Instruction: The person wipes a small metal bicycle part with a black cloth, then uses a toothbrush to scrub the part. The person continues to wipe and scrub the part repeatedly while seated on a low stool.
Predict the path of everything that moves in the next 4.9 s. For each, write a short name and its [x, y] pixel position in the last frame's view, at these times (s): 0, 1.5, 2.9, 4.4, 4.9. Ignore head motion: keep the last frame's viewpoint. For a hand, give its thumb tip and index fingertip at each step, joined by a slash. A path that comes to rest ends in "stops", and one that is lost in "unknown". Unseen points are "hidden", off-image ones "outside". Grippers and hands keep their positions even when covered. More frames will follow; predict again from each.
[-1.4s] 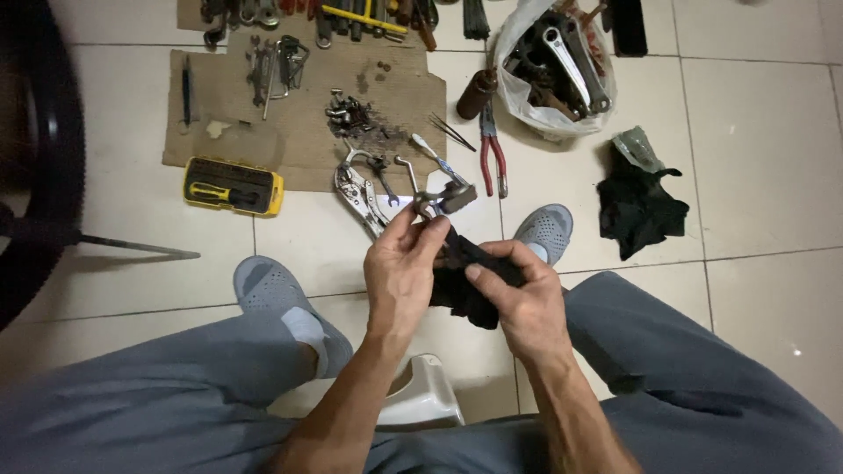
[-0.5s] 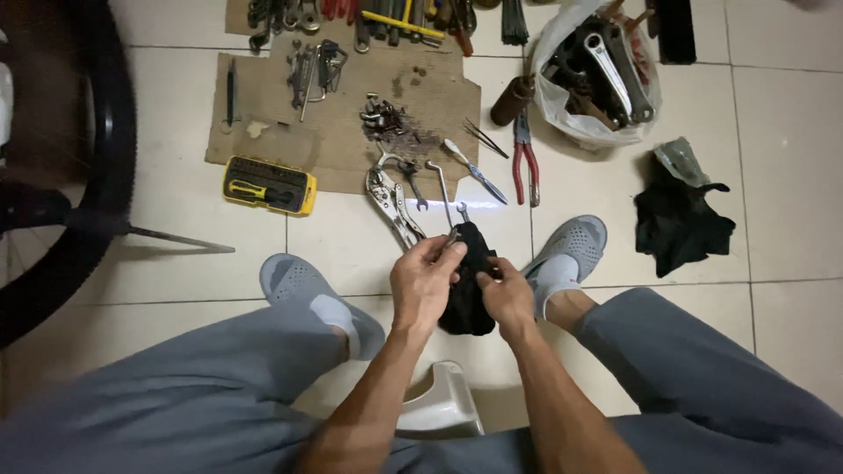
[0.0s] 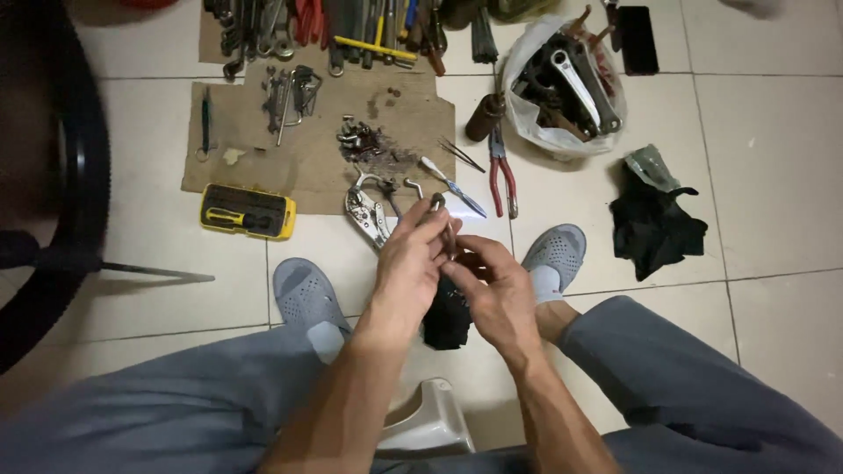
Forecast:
curved metal brake caliper arm: [444, 226] [504, 210] [444, 241] [489, 276] [501, 262]
black cloth: [447, 313] [447, 313] [476, 259] [483, 247] [498, 250]
left hand: [449, 209]/[424, 199] [476, 234]/[479, 222] [456, 267]/[455, 256] [491, 290]/[490, 274] [494, 292]/[498, 275]
right hand: [445, 265]/[456, 238] [537, 220]/[524, 209] [507, 256]/[499, 251] [502, 233]/[505, 225] [520, 241]/[517, 222]

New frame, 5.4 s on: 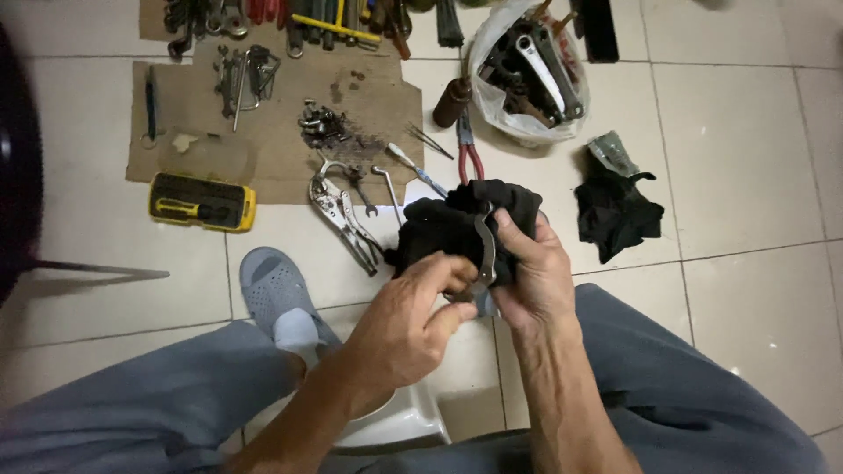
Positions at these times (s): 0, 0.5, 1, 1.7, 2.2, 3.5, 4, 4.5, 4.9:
curved metal brake caliper arm: [485, 246] [377, 287] [327, 155] [352, 172] [362, 134] [355, 155] stops
black cloth: [461, 234] [434, 266] [423, 274] [426, 265] stops
small dark open-end wrench: hidden [417, 214] [417, 214] [424, 202] [430, 198] [391, 82] [385, 69] [374, 58] [381, 82]
left hand: [479, 306]/[475, 272] [386, 241]/[395, 234] [350, 107]/[357, 119] [357, 135]/[370, 135] [371, 126]/[378, 120] [363, 118]/[382, 118] [365, 121]/[383, 127] [358, 111]/[379, 117] [358, 114]/[381, 117]
right hand: [497, 209]/[500, 199] [461, 290]/[473, 293] [432, 230]/[439, 236] [426, 217]/[440, 215] [435, 220]/[434, 216] [409, 120]/[400, 115] [410, 116]/[403, 112] [431, 107]/[411, 122] [413, 143]/[397, 127]

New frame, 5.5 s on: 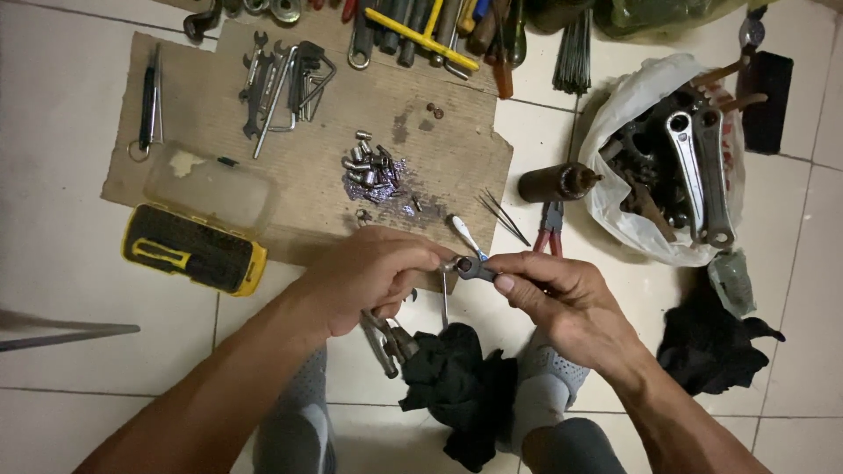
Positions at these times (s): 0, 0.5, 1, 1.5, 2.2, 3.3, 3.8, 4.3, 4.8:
curved metal brake caliper arm: [398, 309] [404, 305] [347, 286] [326, 298] [324, 310] [302, 305] [247, 286] [234, 275] [225, 284]
small dark open-end wrench: [501, 276] [486, 278] [466, 269] [444, 258] [433, 265] stops
dark double open-end wrench: [405, 274] [405, 274] [405, 274] [405, 274] [406, 274] [448, 263] [455, 275] stops
left hand: [430, 257]/[454, 249] [427, 255]/[451, 242] [360, 231]/[372, 249] [339, 237]/[354, 244] [341, 248]/[363, 252] [318, 248]/[288, 291] [255, 229]/[282, 223] [238, 220]/[258, 220] [237, 228]/[257, 224]
right hand: [497, 278]/[476, 263] [487, 286]/[472, 268] [464, 274]/[460, 271] [450, 260]/[461, 258] [395, 289]/[417, 291] [446, 259]/[457, 247] [294, 129]/[265, 125] [262, 147]/[258, 125] [247, 130]/[254, 138]

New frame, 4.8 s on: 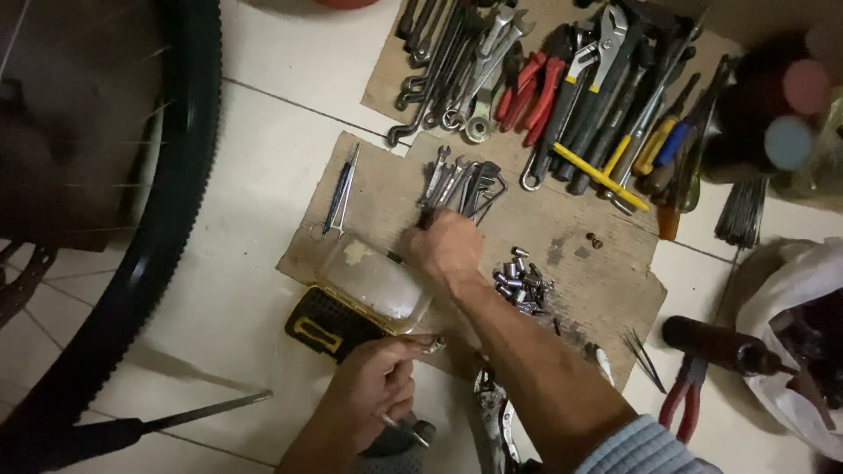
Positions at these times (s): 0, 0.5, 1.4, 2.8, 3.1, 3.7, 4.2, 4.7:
curved metal brake caliper arm: [402, 406] [411, 395] outside outside outside [629, 441] [627, 443] [634, 452]
flat black open-end wrench: [433, 208] [470, 246] outside outside outside outside outside outside
left hand: [419, 348]/[434, 345] [412, 329]/[441, 324] [644, 435]/[614, 471] [654, 461]/[670, 462] [633, 433]/[651, 427] [678, 466]/[671, 436] outside/[644, 420] outside/[665, 429]
right hand: [421, 234]/[425, 242] [497, 261]/[493, 260] outside/[718, 466] outside/[727, 463] outside outside outside outside

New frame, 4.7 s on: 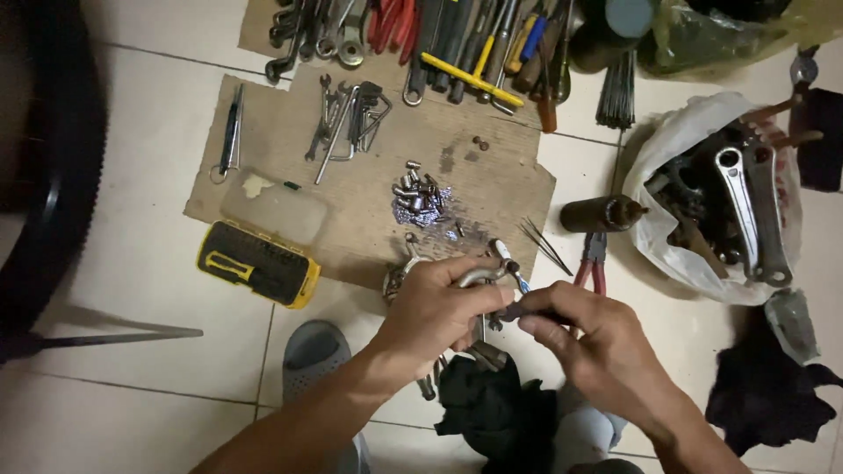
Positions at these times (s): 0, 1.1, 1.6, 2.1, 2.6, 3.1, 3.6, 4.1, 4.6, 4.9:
curved metal brake caliper arm: [470, 279] [468, 325] [472, 320] [465, 326] [473, 318] [499, 307] [495, 307] [496, 306] [487, 277] [475, 281]
flat black open-end wrench: [529, 311] [545, 301] [552, 316] [553, 312] [545, 297] [555, 302] [554, 301] [554, 300] [546, 311] [533, 298]
left hand: [511, 291]/[505, 261] [493, 290]/[514, 304] [497, 303]/[494, 336] [497, 299]/[492, 336] [493, 282]/[500, 303] [518, 293]/[535, 283] [512, 289]/[528, 281] [510, 286]/[525, 276] [496, 278]/[510, 260] [490, 271]/[504, 249]
right hand: [523, 324]/[516, 315] [530, 304]/[513, 284] [529, 319]/[506, 303] [529, 313]/[510, 293] [527, 293]/[513, 271] [550, 295]/[551, 296] [548, 299]/[548, 300] [547, 297]/[549, 301] [535, 341]/[557, 280] [514, 355]/[504, 317]

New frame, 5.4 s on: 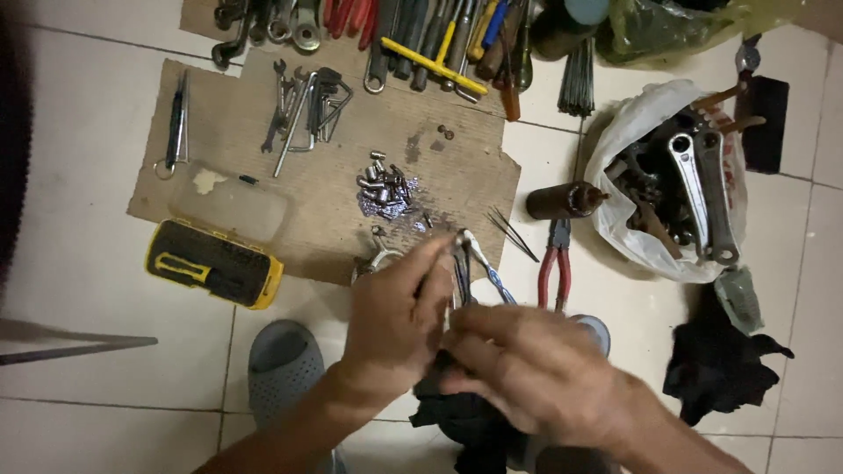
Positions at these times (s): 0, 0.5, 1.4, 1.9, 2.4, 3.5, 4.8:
curved metal brake caliper arm: [432, 270] [430, 259] [418, 219] [428, 236] [419, 196] [420, 229] [424, 250]
flat black open-end wrench: [460, 279] [488, 235] [447, 241] [489, 188] [458, 219] [499, 188] [502, 211]
left hand: [439, 266]/[458, 241] [442, 262]/[454, 235] [426, 216]/[437, 186] [440, 239]/[450, 208] [421, 197]/[437, 170] [426, 225]/[439, 200] [438, 247]/[450, 228]
right hand: [443, 387]/[448, 346] [503, 209]/[507, 229] [423, 343]/[420, 315] [536, 117]/[530, 140] [469, 290]/[479, 243] [557, 138]/[555, 162] [540, 186]/[536, 174]

